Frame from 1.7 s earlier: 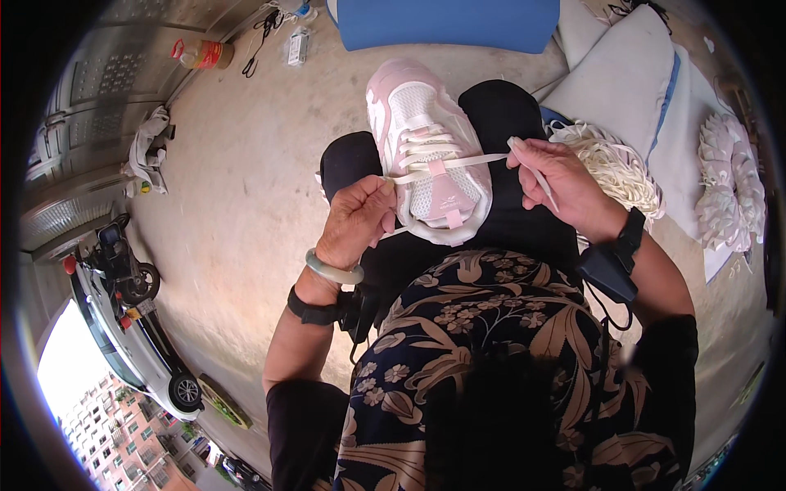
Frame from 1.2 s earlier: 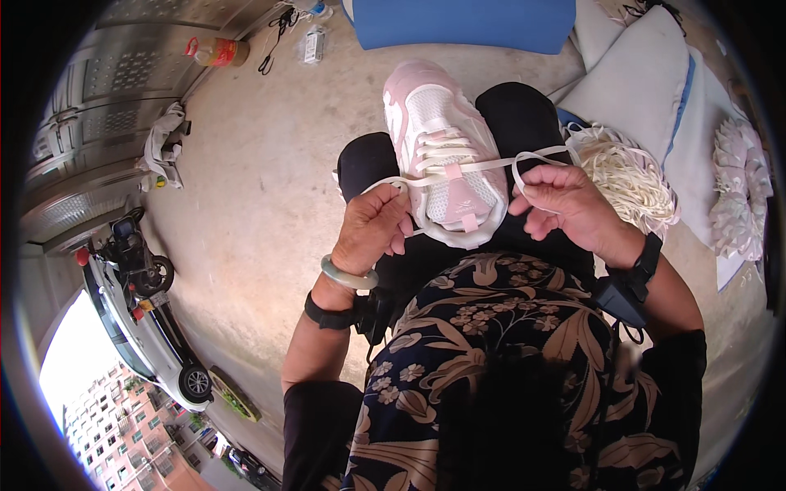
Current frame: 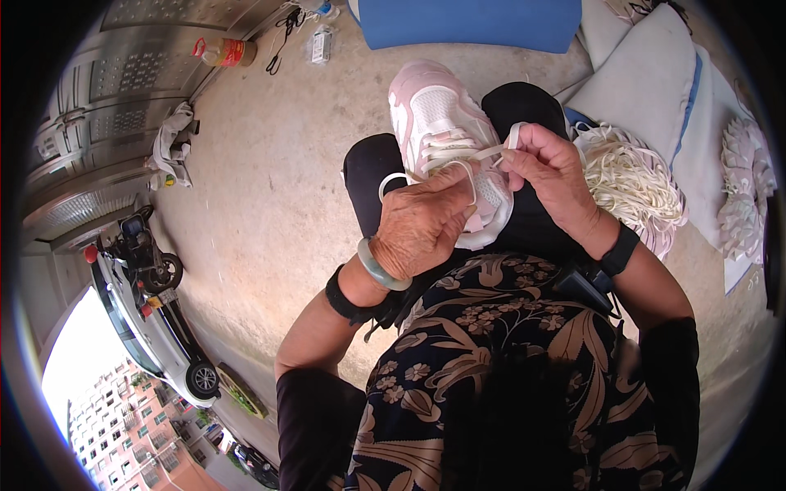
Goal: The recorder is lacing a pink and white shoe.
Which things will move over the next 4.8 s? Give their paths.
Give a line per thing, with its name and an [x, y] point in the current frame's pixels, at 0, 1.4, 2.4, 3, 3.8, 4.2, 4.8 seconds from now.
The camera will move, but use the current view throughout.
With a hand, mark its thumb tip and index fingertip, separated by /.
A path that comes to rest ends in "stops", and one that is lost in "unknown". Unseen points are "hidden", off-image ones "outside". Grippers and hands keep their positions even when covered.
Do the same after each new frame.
pink and white sneaker: [448, 147] [441, 157] [428, 156] [429, 155] [425, 158] [431, 163] [438, 163]
white shoelace: [457, 158] [448, 171] [424, 155] [419, 148] [413, 149] [393, 160] [465, 156]
left hand: [463, 207]/[467, 200] [312, 198]/[325, 191] [410, 171]/[414, 184] [421, 167]/[410, 176] [418, 189]/[412, 174] [413, 187]/[407, 171] [427, 200]/[415, 178]
right hand: [506, 154]/[507, 159] [491, 178]/[498, 171] [458, 202]/[432, 166] [453, 187]/[428, 156] [434, 181]/[433, 174] [418, 184]/[421, 185] [629, 241]/[630, 233]

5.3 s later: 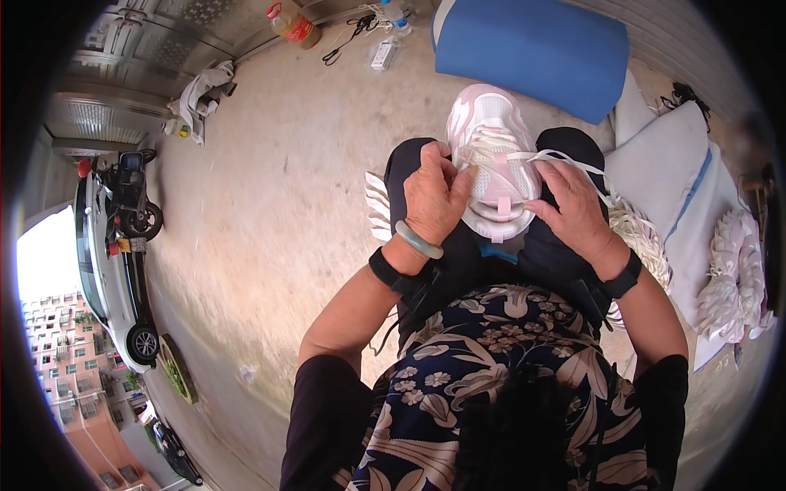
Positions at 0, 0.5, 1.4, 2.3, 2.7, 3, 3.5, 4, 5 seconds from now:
white shoelace: [497, 152] [500, 156] [521, 163] [522, 169] [495, 167] [495, 166] [491, 163] [493, 166] [501, 166]
left hand: [470, 173]/[448, 154] [466, 160]/[463, 165] [510, 186]/[516, 172] [496, 194]/[504, 189] [321, 212]/[321, 214] [312, 220]/[311, 220] [345, 239]/[347, 233] [340, 253]/[340, 249] [453, 211]/[458, 216]
right hand: [534, 204]/[540, 161] [535, 208]/[550, 191] [525, 197]/[539, 158] [534, 201]/[545, 157] [534, 197]/[547, 155] [535, 191]/[548, 148] [541, 180]/[550, 143] [538, 187]/[545, 151] [551, 193]/[551, 178]

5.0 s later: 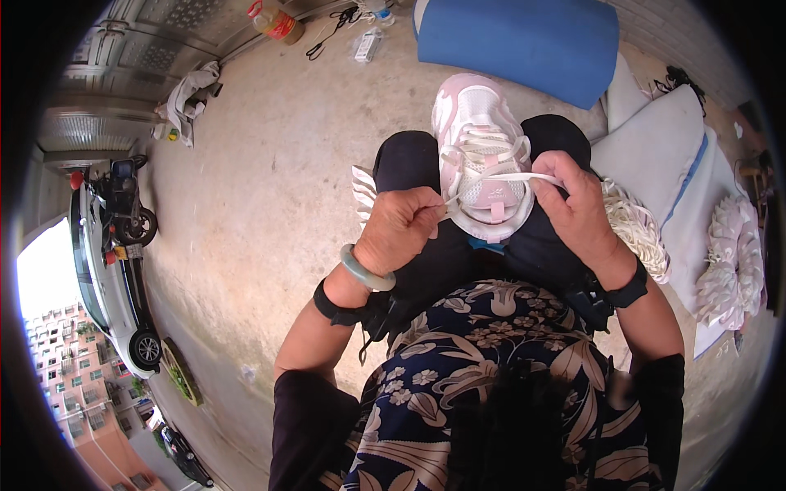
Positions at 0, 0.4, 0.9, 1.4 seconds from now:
white shoelace: [486, 161] [487, 162] [480, 154] [471, 154]
left hand: [438, 209]/[443, 214] [446, 211]/[446, 219] [520, 310]/[516, 307] [459, 290]/[463, 285]
right hand: [540, 188]/[540, 172] [543, 196]/[543, 183] [509, 186]/[504, 175] [494, 148]/[488, 137]

